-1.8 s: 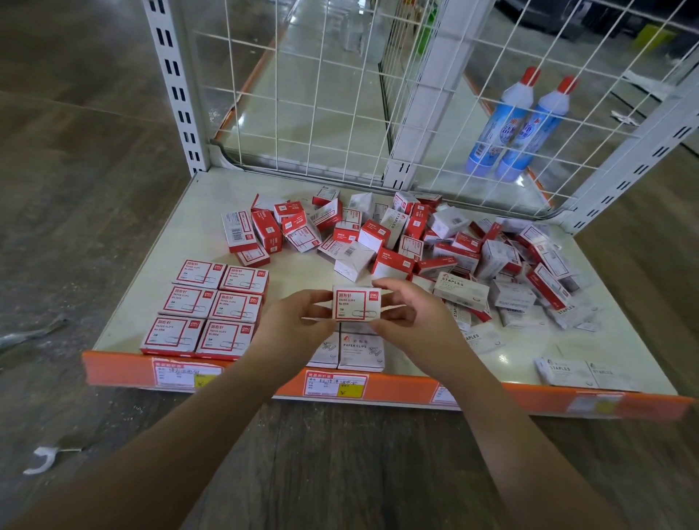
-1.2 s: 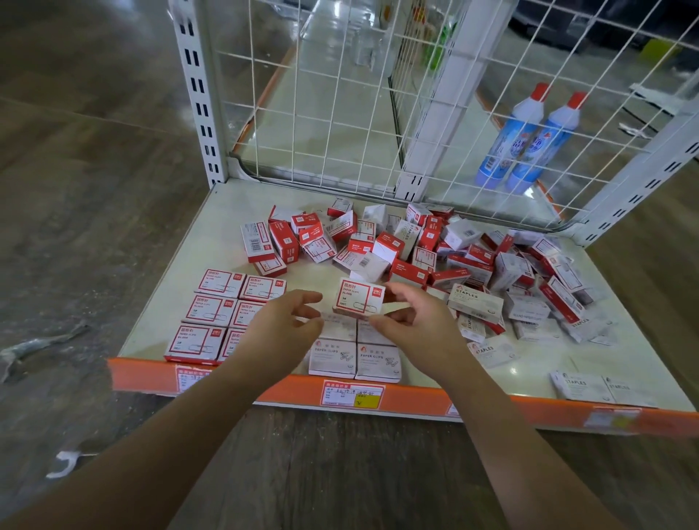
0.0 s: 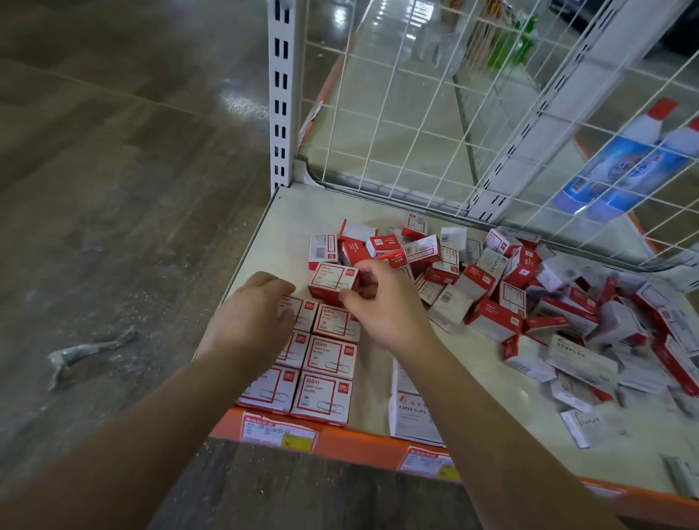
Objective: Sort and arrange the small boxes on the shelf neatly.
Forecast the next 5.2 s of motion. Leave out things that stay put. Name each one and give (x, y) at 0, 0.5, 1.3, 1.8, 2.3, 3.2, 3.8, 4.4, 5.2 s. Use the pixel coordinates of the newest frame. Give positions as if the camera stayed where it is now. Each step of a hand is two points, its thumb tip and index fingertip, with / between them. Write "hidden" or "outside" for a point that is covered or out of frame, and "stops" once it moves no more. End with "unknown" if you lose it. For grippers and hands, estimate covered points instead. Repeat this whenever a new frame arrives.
red and white paper clip box: (333, 281) (308, 281) (295, 278) (297, 282) stops
red and white paper clip box: (396, 263) (396, 263) (396, 263) (396, 263) (396, 263) (396, 263) (396, 263) (394, 270) (425, 326)
left hand: (291, 296)/(293, 271) (290, 296)/(287, 263) (290, 297)/(279, 261) (290, 297)/(281, 262) (293, 297)/(290, 264) (316, 327)/(319, 294) (337, 324)/(346, 291) (359, 318)/(364, 299) (391, 336)/(383, 296)
right hand: (333, 289)/(341, 269) (323, 278)/(317, 262) (308, 280)/(304, 254) (318, 270)/(307, 265) (319, 285)/(314, 264) (346, 313)/(333, 299) (418, 295)/(406, 270) (401, 279)/(399, 255) (429, 315)/(422, 298)

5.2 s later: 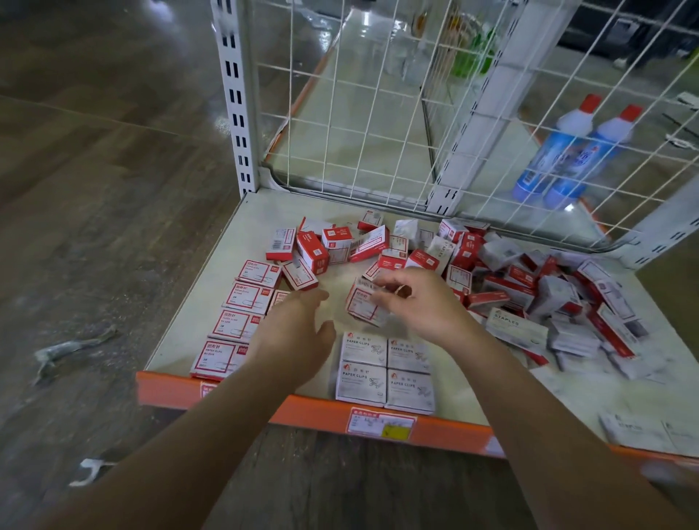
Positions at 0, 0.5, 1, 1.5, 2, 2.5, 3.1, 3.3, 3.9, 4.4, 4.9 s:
red and white paper clip box: (368, 303) (375, 326) (371, 318) (369, 322) (361, 319) (336, 287) (284, 255) (283, 247) (258, 243) (247, 246) (260, 247)
left hand: (332, 310)/(328, 278) (358, 324)/(356, 314) (344, 315)/(352, 335) (352, 325)/(352, 313) (333, 318)/(335, 305) (269, 291)/(270, 270) (242, 264)/(247, 250) (243, 265)/(245, 248) (233, 258)/(227, 223) (232, 257)/(238, 237) (249, 258)/(251, 233)
right hand: (368, 291)/(365, 278) (379, 308)/(369, 295) (374, 339)/(374, 296) (377, 337)/(374, 296) (365, 331)/(367, 291) (335, 296)/(335, 270) (281, 260)/(288, 252) (282, 248)/(291, 235) (258, 246)/(268, 226) (266, 242)/(261, 229) (283, 239)/(271, 229)

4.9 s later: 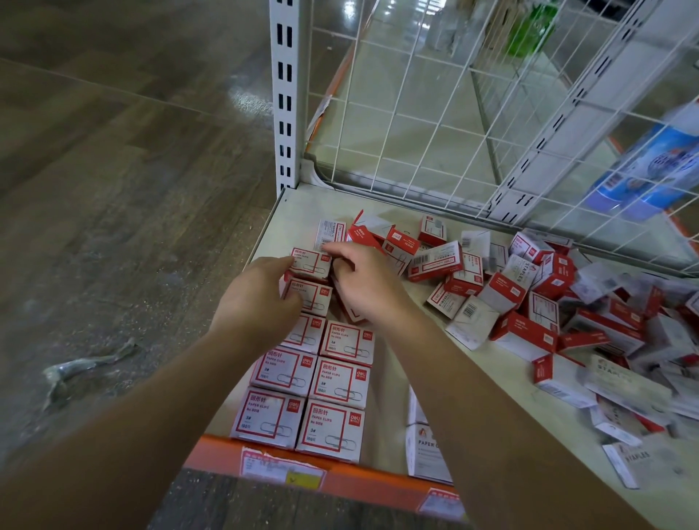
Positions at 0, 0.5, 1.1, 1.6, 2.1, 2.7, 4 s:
red and white staples box: (349, 309) (349, 309) (349, 309) (349, 309) (349, 309) (369, 293) (488, 419)
left hand: (297, 278)/(298, 244) (299, 281)/(300, 245) (298, 285)/(298, 255) (297, 285)/(298, 252) (317, 296)/(322, 259) (320, 308)/(323, 279) (437, 369)/(427, 345)
right hand: (336, 254)/(320, 239) (335, 267)/(326, 246) (330, 270)/(321, 249) (334, 268)/(320, 248) (366, 292)/(375, 275) (365, 303)/(381, 290) (496, 424)/(491, 366)

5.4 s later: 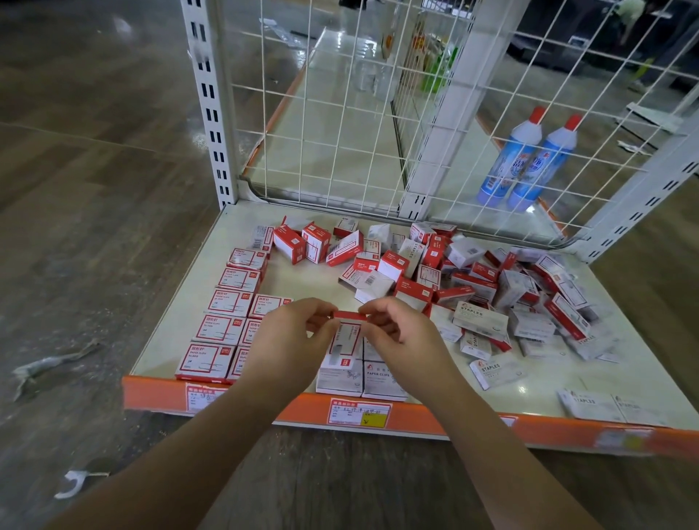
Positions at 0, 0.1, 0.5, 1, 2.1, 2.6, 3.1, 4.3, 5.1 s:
red and white staples box: (345, 338) (343, 334) (339, 320) (354, 322) (413, 345) (477, 391) (489, 396) (478, 394) (466, 392)
left hand: (333, 306)/(335, 296) (329, 304)/(332, 293) (313, 294)/(322, 300) (326, 330)/(331, 322) (353, 341)/(354, 314) (441, 364)/(443, 334) (463, 377)/(466, 351) (461, 393)/(465, 358) (464, 388)/(465, 357)
right hand: (363, 317)/(354, 303) (358, 326)/(354, 304) (336, 348)/(348, 311) (369, 334)/(365, 295) (427, 360)/(415, 326) (490, 398)/(478, 367) (494, 404)/(487, 375) (489, 386)/(472, 364) (501, 364)/(495, 353)

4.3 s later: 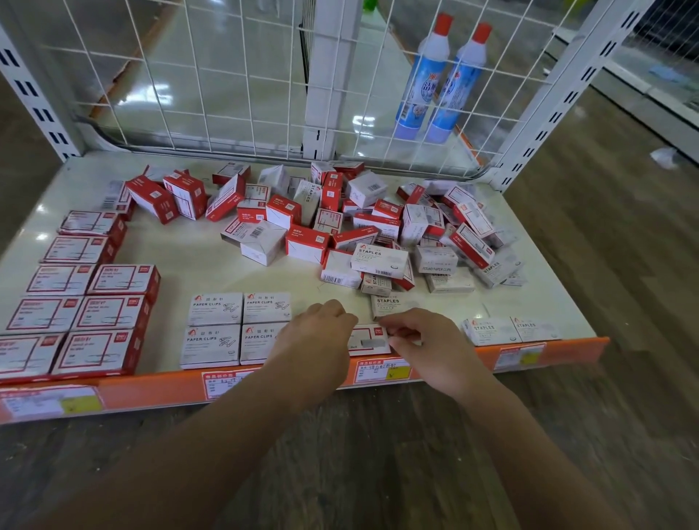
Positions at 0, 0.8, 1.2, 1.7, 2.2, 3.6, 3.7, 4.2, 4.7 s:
white staples box: (380, 260) (380, 260) (380, 261) (378, 254) (342, 291) (360, 312) (375, 313) (475, 296) (485, 299)
left hand: (356, 342)/(362, 304) (358, 336)/(362, 303) (341, 301)/(348, 286) (319, 274)/(322, 256) (308, 282)/(307, 267) (285, 305)/(295, 295) (301, 312)/(309, 298) (410, 303)/(405, 288) (453, 300)/(446, 287)
right hand: (388, 329)/(372, 309) (399, 305)/(394, 294) (387, 275)/(389, 249) (387, 271)/(393, 251) (355, 303)/(355, 271) (383, 321)/(380, 281) (396, 319)/(393, 283) (502, 302)/(491, 269) (508, 304)/(490, 275)

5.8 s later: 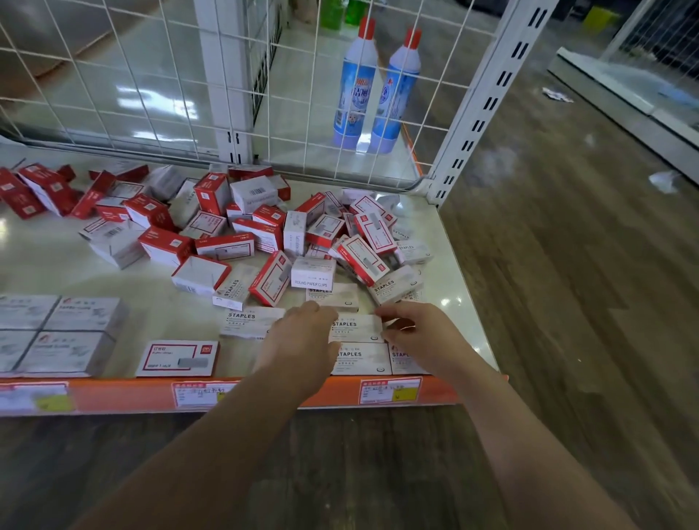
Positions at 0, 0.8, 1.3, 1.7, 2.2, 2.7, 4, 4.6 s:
white staples box: (355, 328) (357, 331) (356, 332) (358, 334) (353, 346) (353, 346) (353, 346) hidden
white staples box: (251, 321) (251, 321) (251, 321) (251, 321) (251, 321) (251, 321) (319, 323) (332, 327)
left hand: (343, 331)/(340, 301) (344, 334)/(342, 301) (344, 334)/(342, 303) (344, 333)/(343, 302) (282, 321)/(290, 300) (208, 335)/(213, 324) (287, 312)/(290, 305) (303, 334)/(301, 316)
right hand: (380, 323)/(368, 305) (382, 323)/(371, 302) (381, 322)/(370, 303) (383, 321)/(371, 301) (363, 318)/(356, 297) (284, 332)/(289, 300) (338, 334)/(338, 291) (354, 336)/(353, 297)

